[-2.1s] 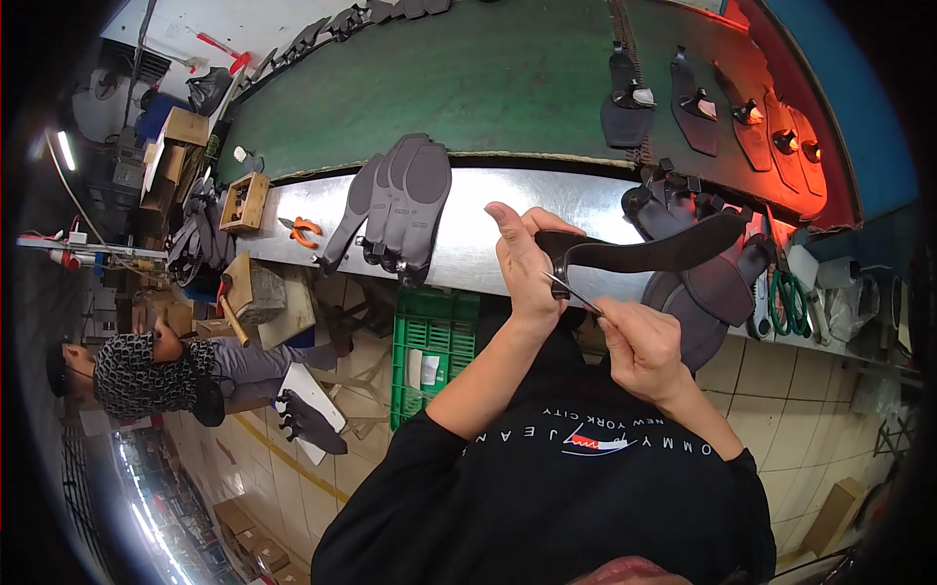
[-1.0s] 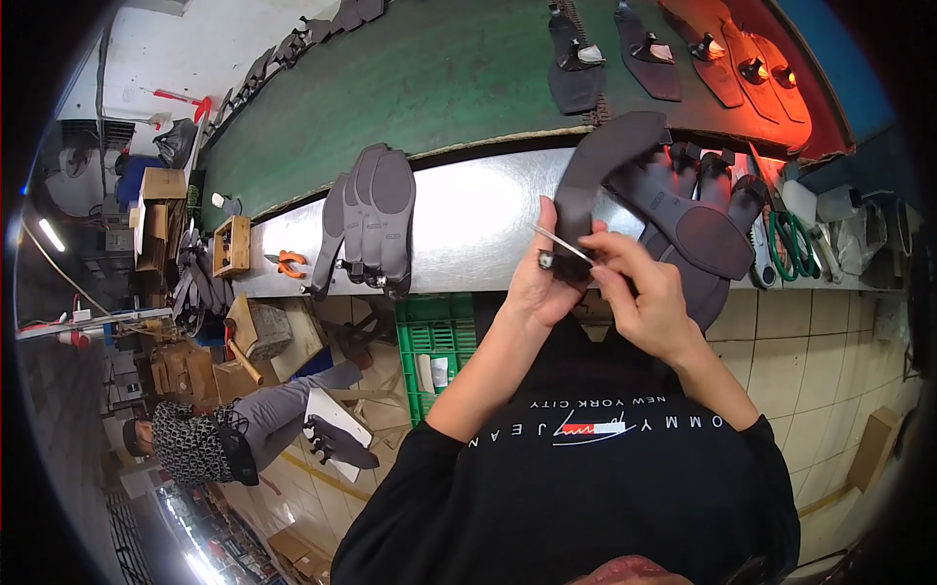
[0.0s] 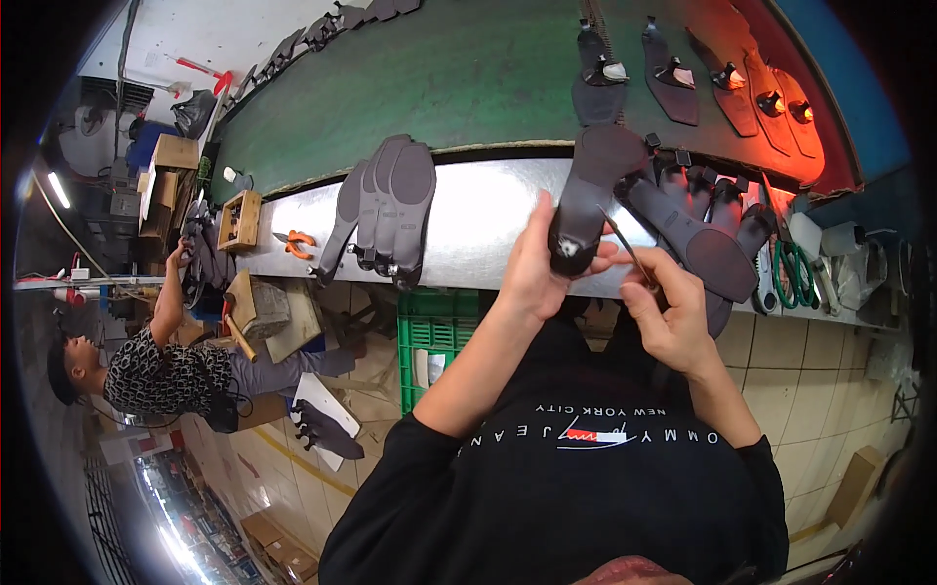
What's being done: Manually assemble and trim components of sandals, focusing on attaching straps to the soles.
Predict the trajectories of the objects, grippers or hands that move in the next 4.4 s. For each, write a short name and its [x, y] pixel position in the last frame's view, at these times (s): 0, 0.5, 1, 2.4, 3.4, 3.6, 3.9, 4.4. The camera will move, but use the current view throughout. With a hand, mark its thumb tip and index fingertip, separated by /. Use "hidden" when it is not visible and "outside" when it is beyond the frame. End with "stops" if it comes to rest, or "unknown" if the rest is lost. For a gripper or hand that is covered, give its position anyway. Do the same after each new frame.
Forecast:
dark sandal sole with attached heel: [591, 190] [607, 200] [599, 195] [536, 195] [562, 190] [577, 186] stops
thin metal tool with wooden handle: [638, 263] [622, 263] [701, 182] [656, 223] [676, 207] [679, 215] [698, 207] [640, 281]
left hand: [541, 192]/[589, 212] [578, 219]/[604, 228] [576, 208]/[572, 175] [574, 247]/[562, 210] [585, 228]/[529, 167] [564, 217]/[550, 189] [565, 208]/[579, 206] [586, 209]/[597, 186]
right hand: [620, 290]/[617, 267] [596, 271]/[598, 230] [692, 202]/[686, 163] [664, 234]/[671, 210] [678, 218]/[684, 194] [682, 218]/[686, 203] [708, 215]/[709, 207] [627, 249]/[618, 204]

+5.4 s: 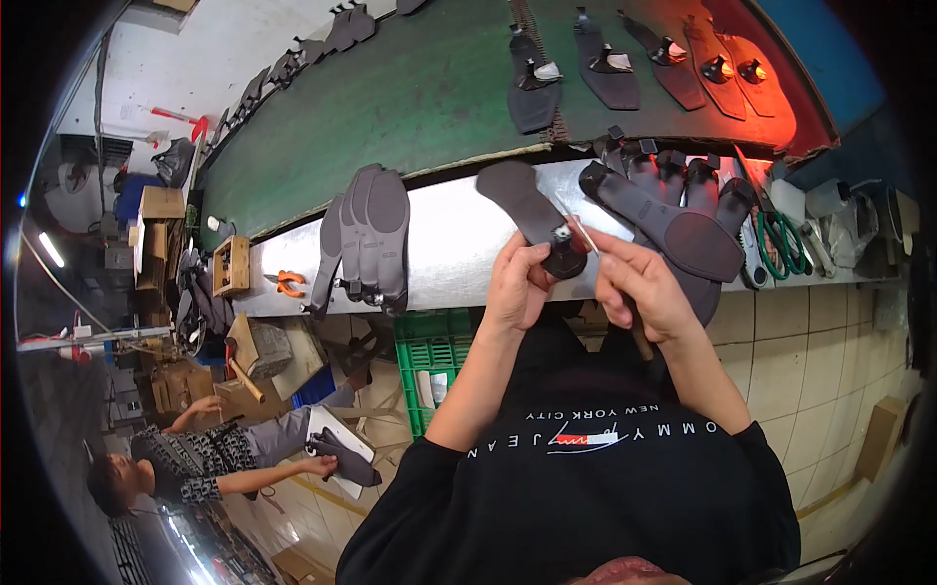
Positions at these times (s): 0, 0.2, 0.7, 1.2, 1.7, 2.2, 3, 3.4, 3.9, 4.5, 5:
dark sandal sole with attached heel: [531, 212] [521, 219] [504, 222] [505, 221] [521, 213] [528, 218] [510, 208] [506, 230] [516, 228] [526, 231] [383, 198]
thin metal tool with wooden handle: [608, 263] [605, 269] [557, 290] [628, 203] [653, 186] [677, 180] stops
green-handled scissors: [769, 215] [769, 215] [769, 215] [769, 215] [769, 215] [759, 208] [717, 267] [594, 301] [596, 307] [600, 307] [763, 195]
left hand: [541, 245]/[553, 210] [508, 242]/[547, 230] [485, 251]/[528, 246] [461, 250]/[518, 241] [543, 276]/[490, 227] [517, 265]/[507, 246] [534, 278]/[532, 258] [519, 308]/[518, 281] [517, 311]/[522, 289] [521, 317]/[529, 295] [392, 279]/[383, 268]
right hand: [607, 258]/[576, 239] [601, 271]/[575, 261] [568, 300]/[576, 299] [638, 227]/[636, 214] [674, 194]/[675, 186] [762, 241]/[778, 236] [691, 317]/[708, 270] [606, 346]/[629, 283] [607, 355]/[633, 294] [614, 355]/[640, 300] [758, 233]/[787, 222]

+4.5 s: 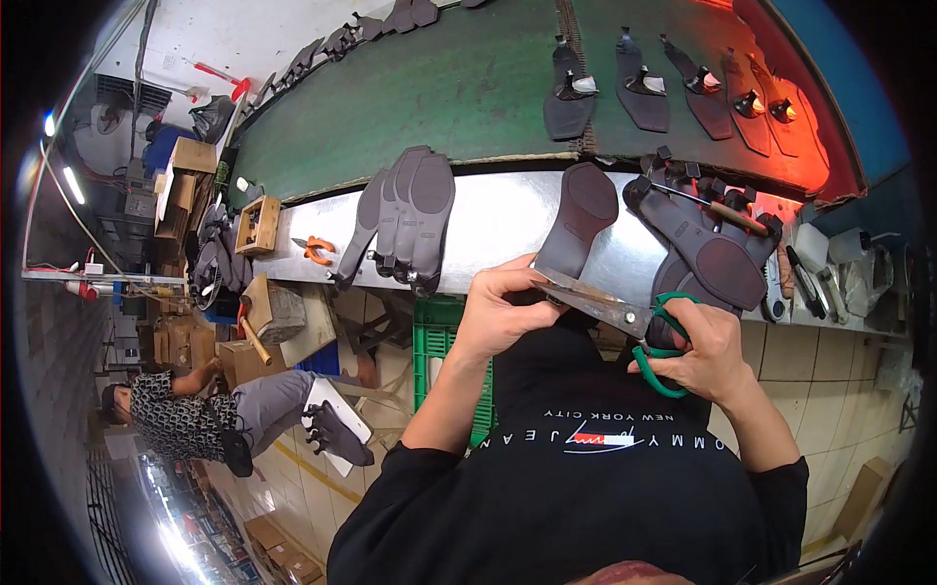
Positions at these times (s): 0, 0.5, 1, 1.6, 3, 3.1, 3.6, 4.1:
dark sandal sole with attached heel: [574, 231] [431, 181] [365, 217] [375, 216] stops
green-handled scissors: [630, 316] [792, 235] [796, 248] stops
flat dark sandal sole: [568, 107] [568, 107] [568, 107] [568, 107] [559, 54] [570, 206] [750, 248] [652, 316]
black heel with white top: [577, 86] [577, 86] [577, 86] [577, 86] [550, 83] [584, 153] [613, 273] [594, 302]
left hand: [555, 313]/[567, 293] [433, 257]/[427, 245] [357, 271]/[353, 263] [346, 231]/[321, 217] [525, 91]/[524, 85] [558, 173]/[558, 151] [601, 284]/[612, 254] [583, 303]/[590, 269]
right hand: [637, 363]/[669, 313] [782, 270]/[810, 263] [812, 279]/[826, 269] [701, 225]/[705, 223] [657, 195]/[662, 207] [680, 200]/[680, 201] [737, 301]/[753, 260] [647, 347]/[656, 287]

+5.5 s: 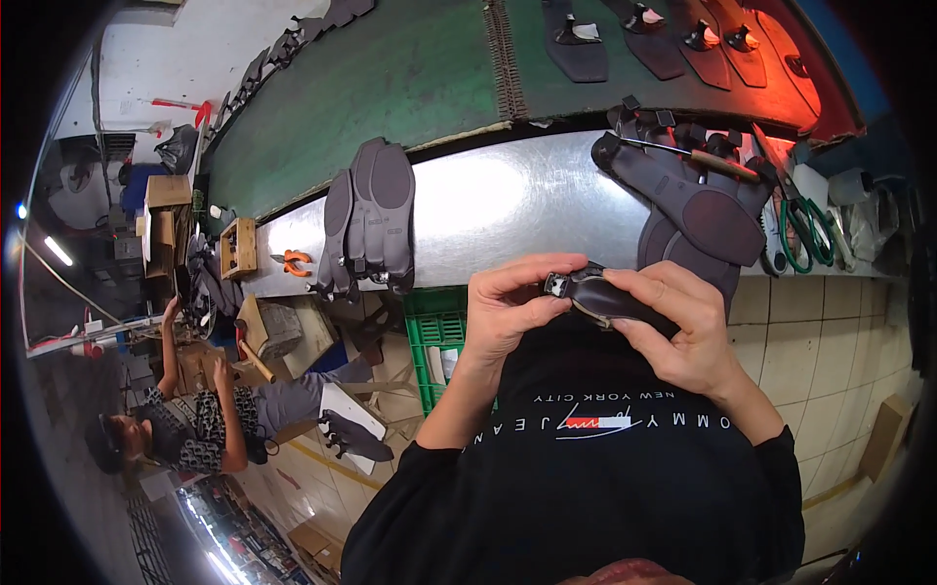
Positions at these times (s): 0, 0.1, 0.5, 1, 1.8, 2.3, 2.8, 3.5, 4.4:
flat dark sandal sole: [618, 300] [619, 302] [613, 308] [614, 309] [615, 282] [619, 296] [614, 290] [603, 313] [601, 310]
black heel with white top: [571, 284] [573, 287] [573, 294] [582, 306] [585, 279] [583, 280] [580, 277] [571, 298] [564, 307]
left hand: [565, 305]/[568, 263] [564, 308]/[570, 268] [554, 310]/[571, 278] [558, 317]/[583, 289] [570, 296]/[585, 249] [572, 296]/[587, 250] [572, 291]/[585, 247] [569, 293]/[592, 271] [588, 301]/[585, 297]
right hand: [626, 321]/[619, 276] [626, 324]/[618, 278] [622, 326]/[617, 281] [618, 324]/[611, 284] [619, 304]/[612, 291] [612, 330]/[611, 304] [609, 322]/[611, 304] [616, 314]/[632, 305] [605, 317]/[612, 301]

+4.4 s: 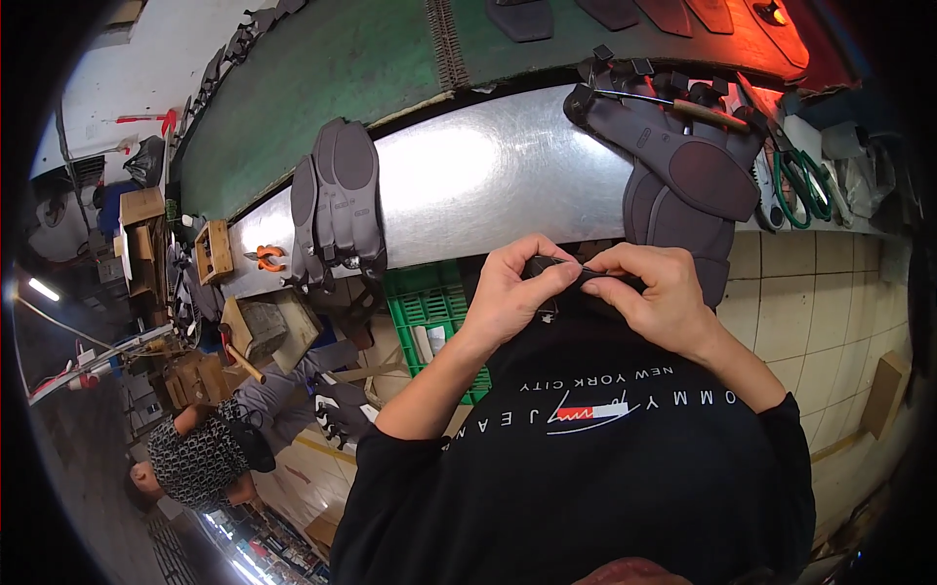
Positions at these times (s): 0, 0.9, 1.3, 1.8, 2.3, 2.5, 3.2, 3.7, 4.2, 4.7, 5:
thin metal tool with wooden handle: [676, 104] [659, 110] [622, 161] [556, 245] [530, 278] [541, 248] [500, 327] [517, 272] [539, 259] [724, 212] [812, 193]
flat dark sandal sole: [589, 278] [503, 161] [516, 166] [553, 166] [578, 140] [601, 166] [568, 150] [515, 121] [310, 169] [360, 200] hidden
black heel with white top: [548, 278] [479, 254] [491, 255] [527, 262] [494, 258] [492, 259] [492, 238] [495, 250] [318, 232] hidden hidden
left hand: [574, 269]/[570, 265] [457, 236]/[470, 220] [470, 223]/[489, 214] [501, 211]/[516, 214] [425, 217]/[495, 226] [423, 215]/[494, 230] [427, 190]/[489, 217] [441, 182]/[493, 199] [283, 242]/[303, 219] [335, 120]/[316, 108] [454, 12]/outside
right hand: [593, 286]/[600, 268] [673, 119]/[666, 98] [637, 221]/[610, 178] [570, 251]/[553, 213] [550, 285]/[535, 224] [574, 242]/[543, 223] [546, 301]/[538, 292] [549, 274]/[549, 272] [571, 261]/[570, 268] [624, 178]/[611, 156] [653, 146]/[648, 127]

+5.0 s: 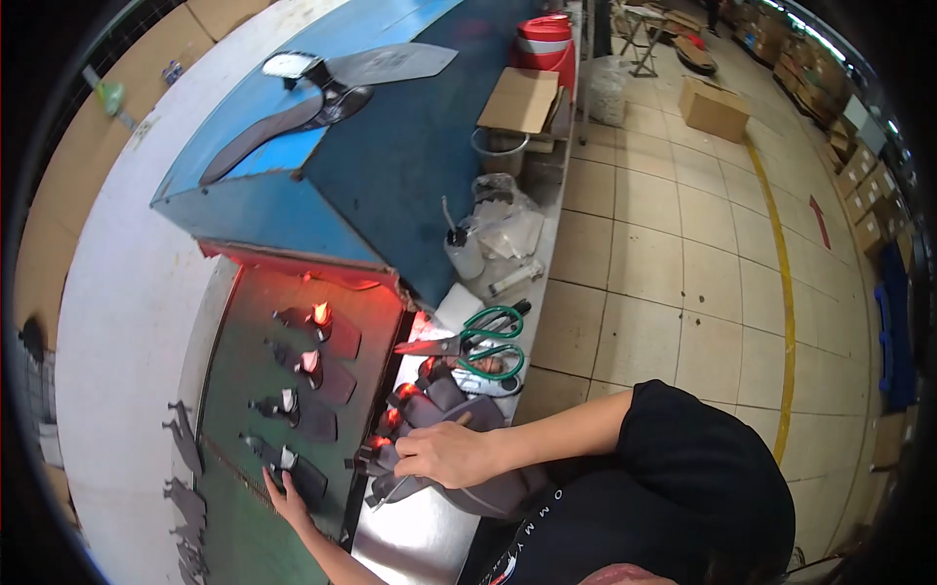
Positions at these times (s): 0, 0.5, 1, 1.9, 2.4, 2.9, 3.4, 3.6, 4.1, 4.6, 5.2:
thin metal tool with wooden handle: [457, 423] [406, 449] [459, 440] stops
flat dark sandal sole: [300, 475] [298, 472] [256, 498] [471, 538] [540, 543] [424, 532] [431, 534] [429, 533] [443, 548] [451, 557] [464, 544]
black heel with white top: [283, 459] [284, 464] [260, 509] [420, 561] [429, 554] [400, 569] [406, 571] [417, 573] [416, 556] [424, 571] [428, 581]
left hand: [281, 476]/[264, 472] [286, 470]/[276, 476] [263, 502]/[260, 503] [363, 559]/[364, 540] [402, 558]/[384, 519] [382, 572]/[376, 556] [386, 561]/[373, 550] [393, 563]/[384, 553] [403, 554]/[378, 539] [415, 561]/[392, 550] [446, 573]/[422, 563]
right hand: [420, 472]/[405, 470] [415, 459]/[412, 455] [404, 476]/[394, 467] [408, 549]/[400, 516] [395, 480]/[394, 459] [411, 533]/[406, 504] [416, 522]/[374, 497] [416, 523]/[374, 501] [427, 534]/[385, 510] [465, 549]/[423, 523] [491, 545]/[452, 540]

